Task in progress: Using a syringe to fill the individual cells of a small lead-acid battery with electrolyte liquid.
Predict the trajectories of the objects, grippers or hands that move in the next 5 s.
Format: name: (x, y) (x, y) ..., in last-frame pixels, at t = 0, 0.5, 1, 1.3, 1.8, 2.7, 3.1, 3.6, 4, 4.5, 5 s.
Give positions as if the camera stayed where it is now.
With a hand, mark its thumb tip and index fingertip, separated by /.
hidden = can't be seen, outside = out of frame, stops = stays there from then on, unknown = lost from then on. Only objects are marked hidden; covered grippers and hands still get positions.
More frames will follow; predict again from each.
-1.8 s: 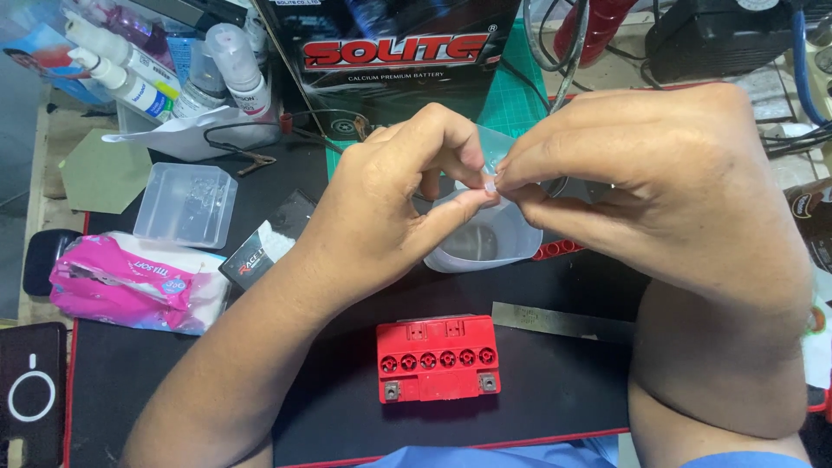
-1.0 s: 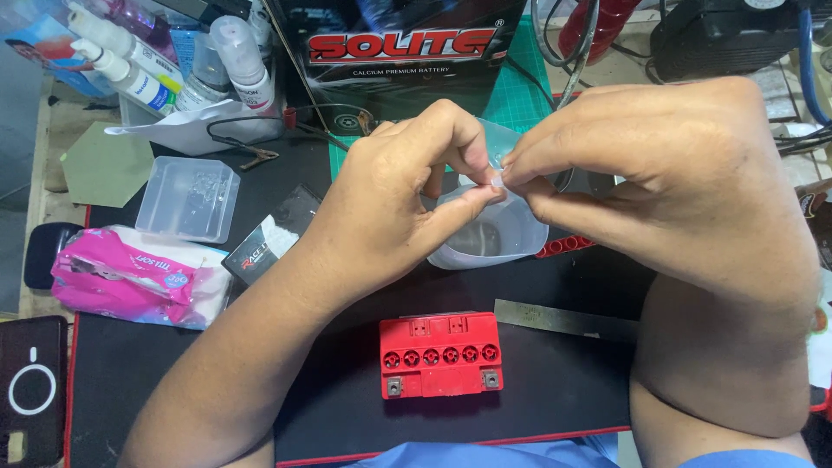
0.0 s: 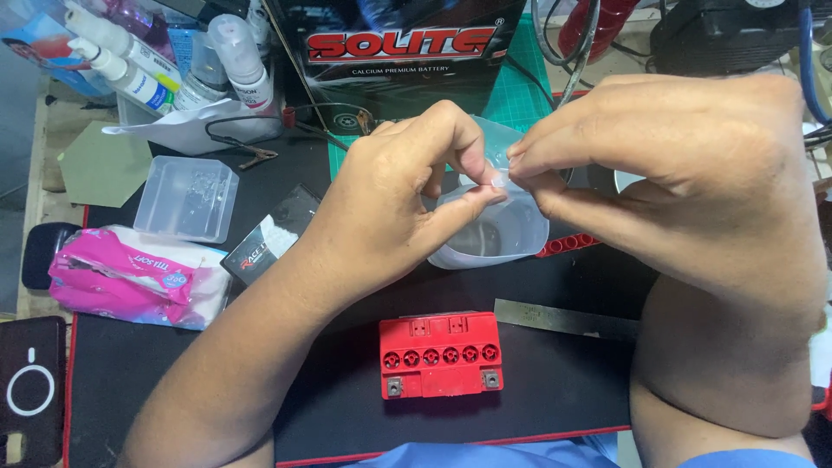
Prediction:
right hand: (507, 165)/(516, 177) (516, 151)/(518, 167) (518, 142)/(529, 165) (513, 143)/(525, 160) (508, 140)/(521, 146) (504, 143)/(518, 132) (507, 153)/(522, 132) (504, 149)/(520, 119) (505, 148)/(521, 107) (502, 161)/(518, 109) (500, 163)/(518, 98)

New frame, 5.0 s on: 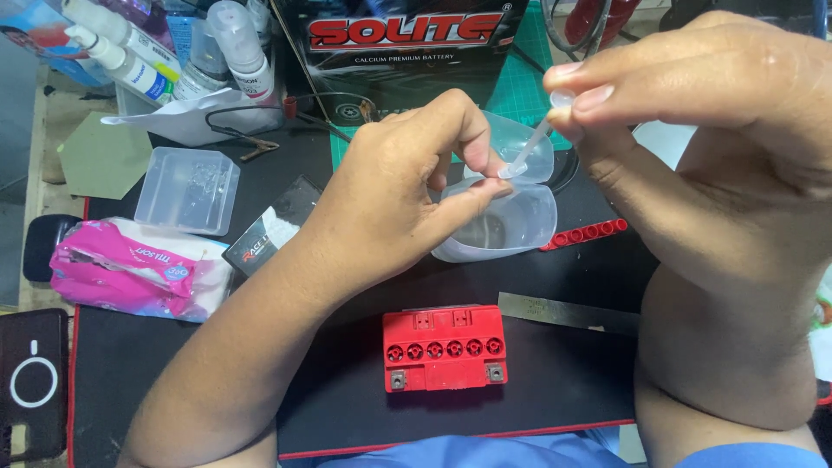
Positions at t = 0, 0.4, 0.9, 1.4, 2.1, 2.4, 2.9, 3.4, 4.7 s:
small clear plastic syringe: (514, 169) (514, 169) (514, 166) (521, 156) (519, 157) (572, 137) (724, 276) (594, 367) (521, 380)
left hand: (504, 186)/(478, 173) (505, 188)/(478, 172) (506, 187)/(483, 167) (508, 172)/(478, 145) (500, 176)/(450, 159) (501, 180)/(446, 156) (469, 168)/(456, 152) (490, 224)/(469, 198) (503, 223)/(474, 201)
right hand: (512, 152)/(532, 83) (506, 157)/(525, 78) (503, 164)/(522, 74) (524, 158)/(561, 39) (491, 182)/(605, 3) (542, 159)/outside (666, 277)/(712, 275) (571, 359)/outside (525, 383)/(574, 374)

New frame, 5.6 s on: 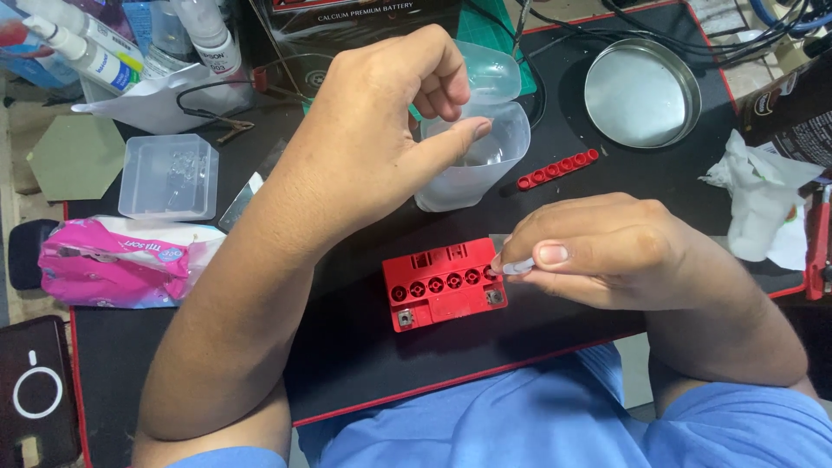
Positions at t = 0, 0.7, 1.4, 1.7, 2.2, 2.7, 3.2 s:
small clear plastic syringe: (515, 268) (508, 271) (504, 269) (502, 271) (535, 244) (593, 40) (491, 44)
left hand: (484, 127)/(453, 106) (485, 129)/(457, 105) (486, 128)/(458, 107) (484, 128)/(457, 106) (463, 109)/(428, 91) outside/(284, 12) (468, 98)/(440, 67)
right hand: (520, 279)/(535, 248) (521, 284)/(520, 262) (519, 283)/(512, 275) (519, 285)/(511, 274) (541, 255)/(562, 219) outside (473, 61)/(490, 29)

